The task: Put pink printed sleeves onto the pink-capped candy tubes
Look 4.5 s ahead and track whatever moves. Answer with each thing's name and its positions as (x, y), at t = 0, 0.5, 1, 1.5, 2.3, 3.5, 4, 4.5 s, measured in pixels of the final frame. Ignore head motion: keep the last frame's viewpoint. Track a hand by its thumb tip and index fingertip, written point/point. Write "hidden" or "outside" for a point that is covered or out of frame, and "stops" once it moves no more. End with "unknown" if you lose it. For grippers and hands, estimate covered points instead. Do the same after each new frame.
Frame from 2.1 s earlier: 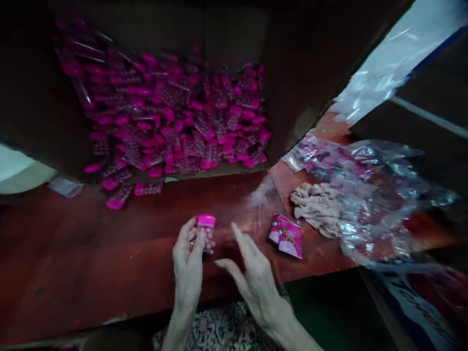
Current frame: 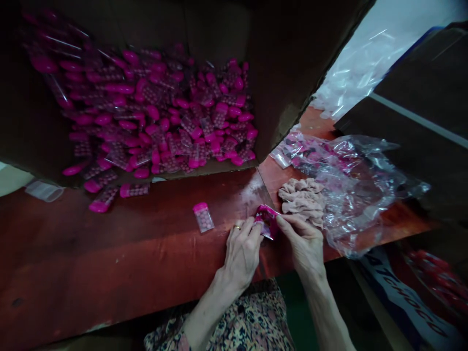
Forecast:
pink-capped candy tube: (203, 217) (203, 217) (203, 217) (203, 217) (203, 215) (207, 236) (205, 239) (199, 239)
pink printed sleeve: (265, 223) (234, 228) (218, 237) (214, 235) (165, 232) (170, 222) (180, 219) (180, 217)
left hand: (261, 235)/(266, 227) (239, 223)/(240, 223) (226, 231)/(224, 230) (217, 232)/(219, 229) (164, 227)/(164, 231) (188, 226)/(183, 222) (197, 227)/(195, 219) (191, 225)/(195, 221)
right hand: (279, 219)/(275, 216) (249, 248)/(240, 235) (230, 238)/(230, 255) (222, 239)/(222, 234) (198, 219)/(207, 208) (200, 243)/(203, 226) (200, 246)/(196, 230) (197, 255)/(207, 226)

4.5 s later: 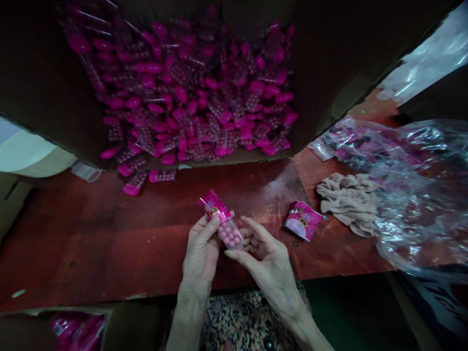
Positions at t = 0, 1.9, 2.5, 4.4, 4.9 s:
pink printed sleeve: (303, 220) (306, 217) (281, 235) (195, 207) (206, 210)
pink-capped candy tube: hidden hidden hidden (271, 156) (234, 222)
right hand: (228, 248)/(237, 218) (308, 218)/(310, 215) (289, 249)/(277, 243) (266, 159)/(264, 162) (229, 219)/(230, 213)

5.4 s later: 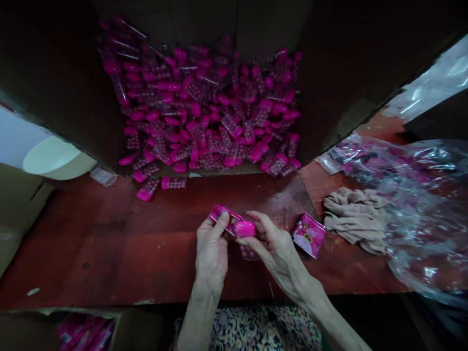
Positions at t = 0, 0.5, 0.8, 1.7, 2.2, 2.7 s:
pink printed sleeve: (225, 219) (238, 218) (237, 218) (242, 217) (246, 217) (252, 215)
pink-capped candy tube: (247, 239) (255, 246) (256, 243) (258, 239) (259, 239) (260, 229)
left hand: (229, 211)/(226, 213) (249, 224)/(243, 220) (253, 226)/(252, 227) (260, 231)/(267, 230) (260, 230)/(264, 235) (262, 229)/(270, 235)
right hand: (242, 234)/(244, 215) (249, 236)/(255, 206) (252, 239)/(262, 204) (256, 244)/(251, 256) (256, 249)/(249, 246) (262, 242)/(255, 249)

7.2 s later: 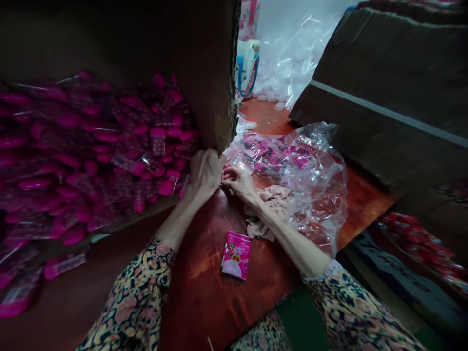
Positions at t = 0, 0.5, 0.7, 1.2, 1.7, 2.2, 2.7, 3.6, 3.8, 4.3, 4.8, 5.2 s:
pink printed sleeve: (236, 255) (236, 255) (236, 255) (236, 255) (236, 255) (236, 255) (236, 255) (236, 255) (236, 255) (234, 245) stops
bunch of pink-capped candy tubes: hidden hidden hidden hidden hidden hidden (121, 200) (149, 239) (168, 231) stops
left hand: (219, 155)/(216, 161) (219, 153)/(217, 160) (219, 155)/(217, 162) (224, 153)/(222, 160) (190, 205)/(187, 204) (170, 231)/(167, 218) (61, 237)/(40, 236) unknown
right hand: (218, 176)/(217, 171) (213, 172)/(212, 168) (221, 173)/(220, 169) (210, 173)/(211, 168) (231, 210)/(227, 211) (195, 213)/(187, 205) (70, 218)/(83, 186) (135, 244)/(136, 211) (215, 234)/(217, 223) (230, 261)/(225, 249) (238, 272)/(230, 258) (238, 272)/(230, 263)

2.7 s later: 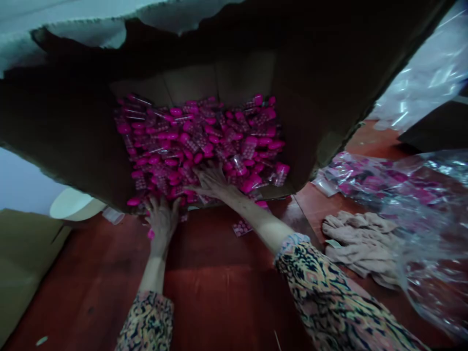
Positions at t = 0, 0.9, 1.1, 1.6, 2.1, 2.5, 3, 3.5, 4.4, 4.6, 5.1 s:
pink printed sleeve: (309, 271) (309, 271) (309, 271) (307, 259) (306, 258) (308, 260) (307, 259) (306, 256) (261, 287) (241, 283) (250, 272)
bunch of pink-capped candy tubes: (208, 185) (231, 222) (249, 221) stops
right hand: (187, 187)/(193, 169) (236, 218)/(235, 195) (311, 234)/(305, 226) (310, 269)/(302, 257) (319, 284)/(310, 267) (318, 285)/(308, 271) (315, 285)/(307, 271) (320, 286)/(306, 270) (269, 284)/(262, 289) (260, 282)/(254, 292) (261, 261)/(258, 277)

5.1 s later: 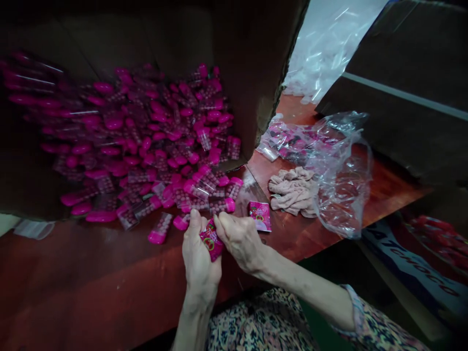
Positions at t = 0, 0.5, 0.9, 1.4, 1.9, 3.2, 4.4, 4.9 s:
pink printed sleeve: (211, 240) (218, 242) (215, 222) (201, 235) (204, 233) (207, 240) (207, 245) (196, 243)
left hand: (195, 211)/(199, 236) (221, 228)/(219, 229) (217, 222)/(214, 223) (197, 221)/(204, 235) unknown
right hand: (217, 225)/(217, 240) (220, 217)/(226, 231) (223, 216)/(223, 229) (193, 233)/(204, 246) (197, 217)/(215, 237) (216, 235)/(219, 233) (210, 250)/(212, 256) (205, 251)/(203, 252)

